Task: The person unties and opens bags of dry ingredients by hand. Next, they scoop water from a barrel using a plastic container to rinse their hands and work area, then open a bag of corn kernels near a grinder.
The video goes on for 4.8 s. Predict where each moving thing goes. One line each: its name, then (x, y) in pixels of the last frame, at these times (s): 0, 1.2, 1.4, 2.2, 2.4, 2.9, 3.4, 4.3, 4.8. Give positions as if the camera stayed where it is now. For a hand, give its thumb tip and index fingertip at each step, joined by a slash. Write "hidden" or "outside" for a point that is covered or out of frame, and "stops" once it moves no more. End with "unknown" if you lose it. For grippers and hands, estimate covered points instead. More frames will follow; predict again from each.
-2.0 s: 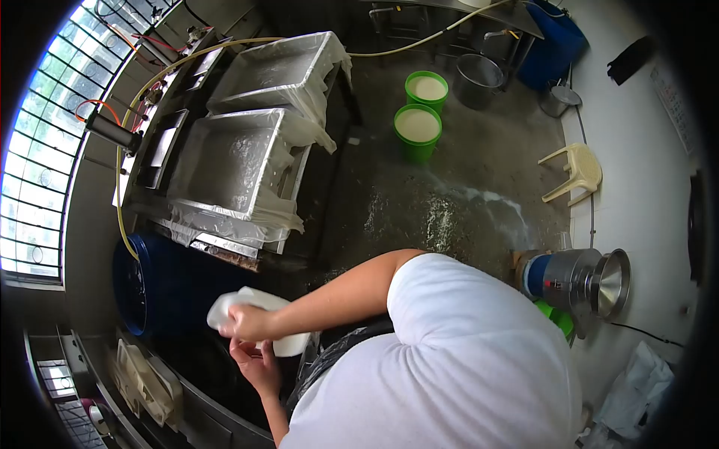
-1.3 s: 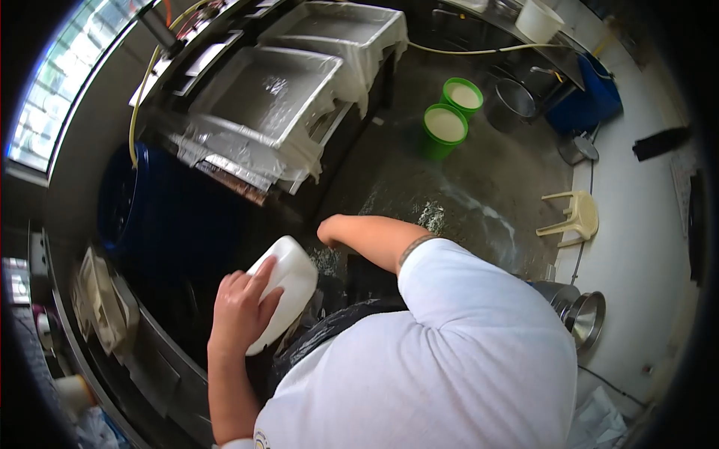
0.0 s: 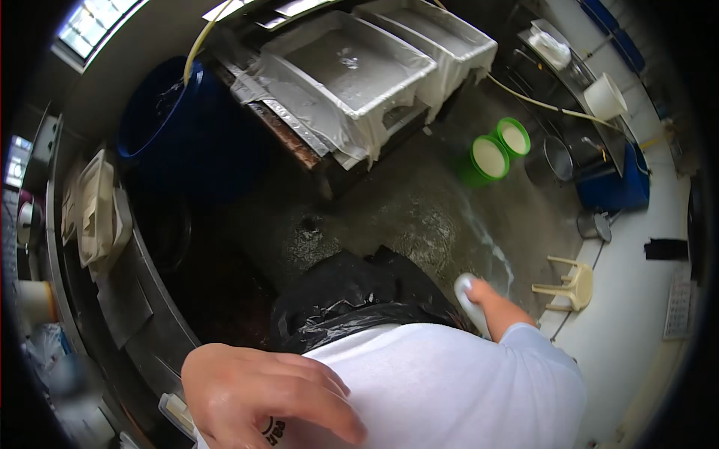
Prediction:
white plastic jug scoop: (472, 303) (145, 63) (86, 125) (144, 117) stops
left hand: outside outside outside outside/(489, 421) (589, 284)/(583, 272) (556, 198)/(554, 194) (577, 159)/(576, 154) (593, 260)/(593, 257) (533, 371)/(532, 367)
right hand: (466, 289)/(471, 281) (173, 63)/(173, 23) (145, 111)/(145, 89) (478, 337)/(476, 344) (485, 345)/(482, 348) (537, 305)/(533, 311) (525, 311)/(518, 317) (486, 275)/(482, 270) (439, 346)/(431, 338)

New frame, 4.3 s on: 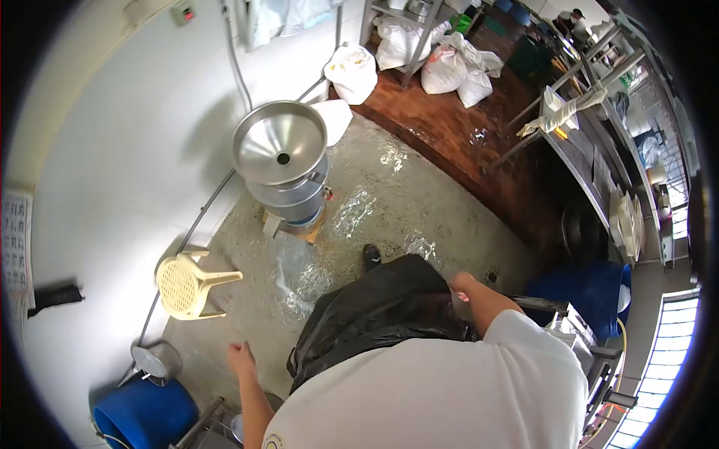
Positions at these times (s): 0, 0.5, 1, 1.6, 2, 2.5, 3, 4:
white plastic bag of corn kernels: (352, 73) (352, 73) (352, 73) (352, 73) (348, 72) (354, 68) (366, 49) (346, 58)
left hand: (246, 343)/(243, 347) (376, 173)/(369, 177) (371, 93)/(367, 99) (352, 77)/(345, 85) (354, 59)/(346, 66) (350, 56)/(351, 60) (354, 38)/(358, 39) (340, 92)/(342, 99)
right hand: (448, 285)/(453, 289) (475, 209)/(479, 215) (442, 130)/(445, 133) (383, 60)/(385, 61) (352, 49)/(345, 44) (359, 45)/(361, 49) (369, 23)/(370, 27) (349, 79)/(347, 80)

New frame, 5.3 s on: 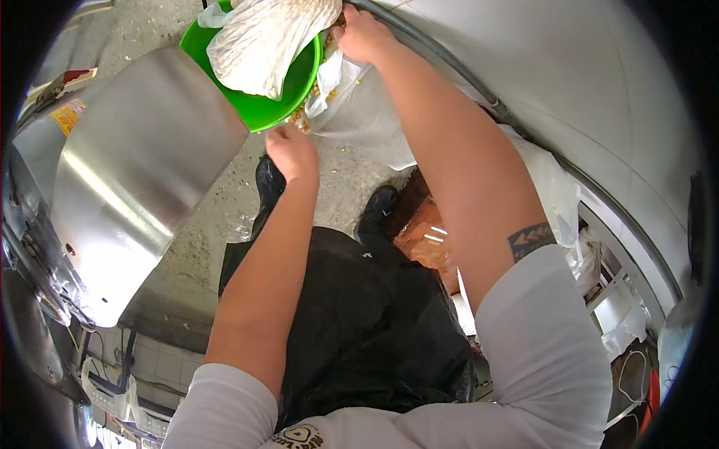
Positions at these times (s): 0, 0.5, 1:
right hand: (335, 29)/(346, 22) (337, 34)/(347, 34) (373, 79)/(386, 77)

